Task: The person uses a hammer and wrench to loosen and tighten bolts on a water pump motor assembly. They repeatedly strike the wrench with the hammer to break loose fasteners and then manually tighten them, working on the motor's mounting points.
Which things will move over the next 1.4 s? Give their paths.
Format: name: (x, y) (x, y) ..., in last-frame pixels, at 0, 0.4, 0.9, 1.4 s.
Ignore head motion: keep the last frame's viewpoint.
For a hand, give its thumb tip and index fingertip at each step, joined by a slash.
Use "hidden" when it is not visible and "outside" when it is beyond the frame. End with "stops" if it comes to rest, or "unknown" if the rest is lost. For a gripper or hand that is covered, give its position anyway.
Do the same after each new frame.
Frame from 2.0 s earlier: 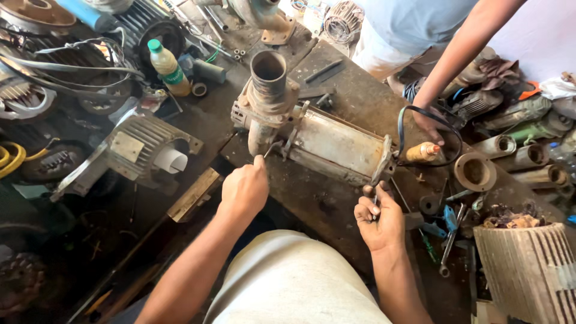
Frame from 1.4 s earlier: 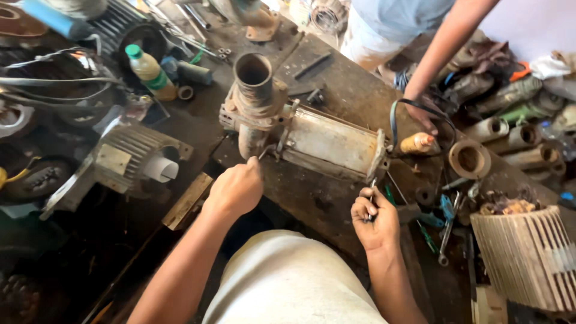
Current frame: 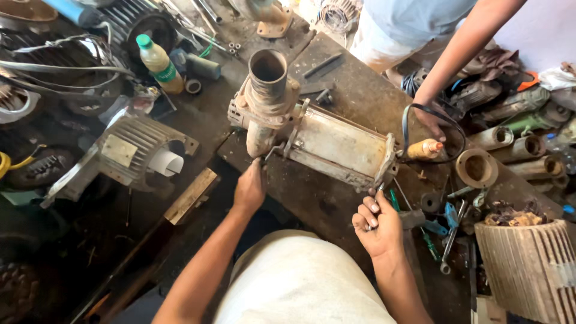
offset ring wrench: (265, 160) (263, 165) (267, 154) (264, 174)
left hand: (266, 170)/(261, 160) (262, 178)/(260, 170) (261, 170)/(261, 169) (266, 179)/(259, 175)

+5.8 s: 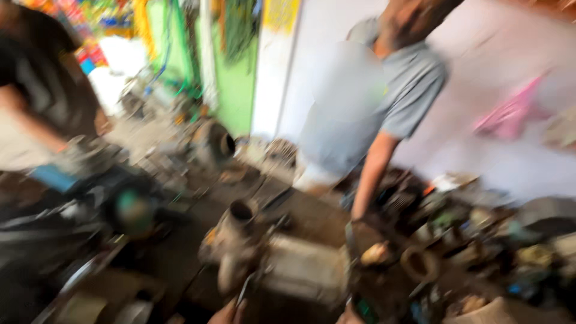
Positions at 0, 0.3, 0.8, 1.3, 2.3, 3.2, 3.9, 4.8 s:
offset ring wrench: (240, 297) (241, 294) (245, 294) (235, 301) (238, 298) (245, 278) (248, 275) (246, 286)
small steel spanner: hidden (350, 309) (351, 315) (342, 311) (346, 307) (352, 297) stops
left hand: (248, 286)/(247, 283) (244, 297)/(239, 297) (245, 302)/(240, 302) (246, 294)/(239, 284) (244, 303)/(237, 288) (238, 288)/(239, 281) (250, 293)/(244, 277) (246, 302)/(245, 275)

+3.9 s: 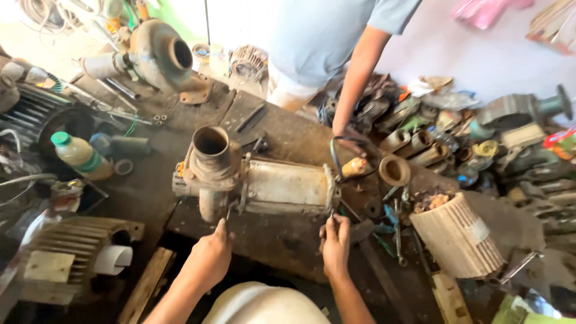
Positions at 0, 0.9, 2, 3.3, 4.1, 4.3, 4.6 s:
offset ring wrench: (226, 221) (225, 230) (225, 230) (223, 239) (237, 241) (236, 245) (233, 248)
small steel spanner: (330, 219) (331, 220) (333, 223) (338, 220) (343, 227) (342, 232) (340, 237)
left hand: (231, 238)/(222, 222) (229, 245)/(223, 220) (228, 241)/(221, 221) (227, 255)/(219, 240) (240, 255)/(231, 237) (240, 260)/(232, 244) (241, 257)/(234, 258)
right hand: (331, 220)/(330, 218) (331, 221)/(332, 224) (333, 221)/(332, 222) (341, 223)/(340, 223) (342, 227)/(340, 227) (341, 230)/(339, 230) (342, 234)/(340, 231)

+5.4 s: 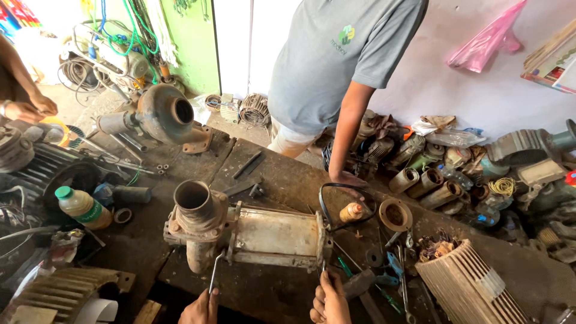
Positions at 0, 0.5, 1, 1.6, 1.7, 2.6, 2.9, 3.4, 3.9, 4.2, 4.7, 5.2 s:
offset ring wrench: (212, 283) (210, 288) (206, 285) (194, 289) (187, 292) (216, 308) (209, 301) (206, 278) (205, 275) stops
small steel spanner: (324, 273) (322, 275) (320, 271) (325, 269) (321, 270) (319, 280) (317, 273) (328, 276) (323, 279) (320, 275) (310, 275) (315, 276)
left hand: (214, 293)/(212, 288) (214, 294)/(212, 290) (212, 292)/(208, 294) (198, 293)/(191, 302) (195, 303)/(188, 312) (216, 322)/(210, 319) (208, 316)/(202, 303) (209, 291)/(203, 271) (202, 291)/(205, 270) (206, 292)/(205, 270) (207, 278)/(205, 267) (209, 277)/(208, 263)
right hand: (325, 274)/(322, 272) (324, 274)/(322, 275) (321, 273)/(322, 279) (326, 273)/(321, 280) (326, 279)/(323, 284) (317, 283)/(322, 280) (318, 277)/(322, 270) (320, 280)/(319, 275) (316, 281)/(315, 275) (313, 275)/(313, 272) (312, 274)/(315, 266) (314, 278)/(314, 272)

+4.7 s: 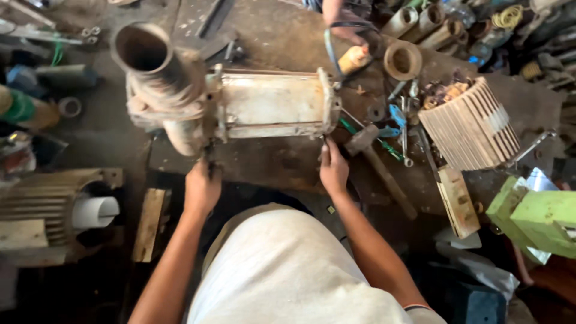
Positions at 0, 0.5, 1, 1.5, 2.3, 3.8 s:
offset ring wrench: (210, 162) (215, 162) (219, 159) (217, 159) (217, 160) (224, 152)
small steel spanner: (324, 146) (328, 146) (324, 144) (328, 146) (322, 145) (333, 128)
left hand: (218, 167)/(212, 156) (221, 165)/(215, 152) (224, 160)/(218, 148) (227, 163)/(218, 156) (227, 165)/(214, 151) (235, 161)/(227, 148)
right hand: (326, 145)/(328, 136) (327, 148)/(326, 142) (323, 148)/(320, 139) (325, 145)/(324, 140) (320, 146)/(320, 142) (315, 116)/(313, 111)

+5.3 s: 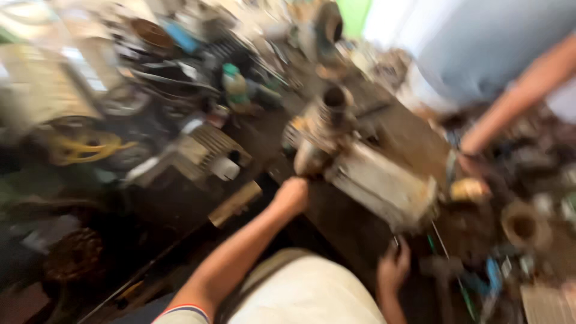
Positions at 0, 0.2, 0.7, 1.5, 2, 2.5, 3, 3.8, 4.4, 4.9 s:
small steel spanner: (396, 247) (396, 244) (389, 238) (384, 237) (381, 240) (381, 238) (383, 237) (413, 240) (401, 240) (401, 238)
left hand: (303, 194)/(303, 193) (303, 191)/(301, 190) (302, 183)/(302, 179) (302, 188)/(304, 179) (303, 189)/(304, 180) (304, 188)/(306, 179) (303, 189)/(306, 180) (302, 196)/(302, 183) (301, 187)/(301, 179) (299, 184)/(298, 180)
right hand: (394, 243)/(398, 237) (393, 240)/(397, 236) (385, 236)/(387, 235) (381, 238)/(385, 234) (376, 239)/(380, 238) (379, 239)/(383, 237) (381, 235)/(385, 234) (408, 234)/(414, 241) (393, 240)/(395, 237) (392, 230)/(393, 233)

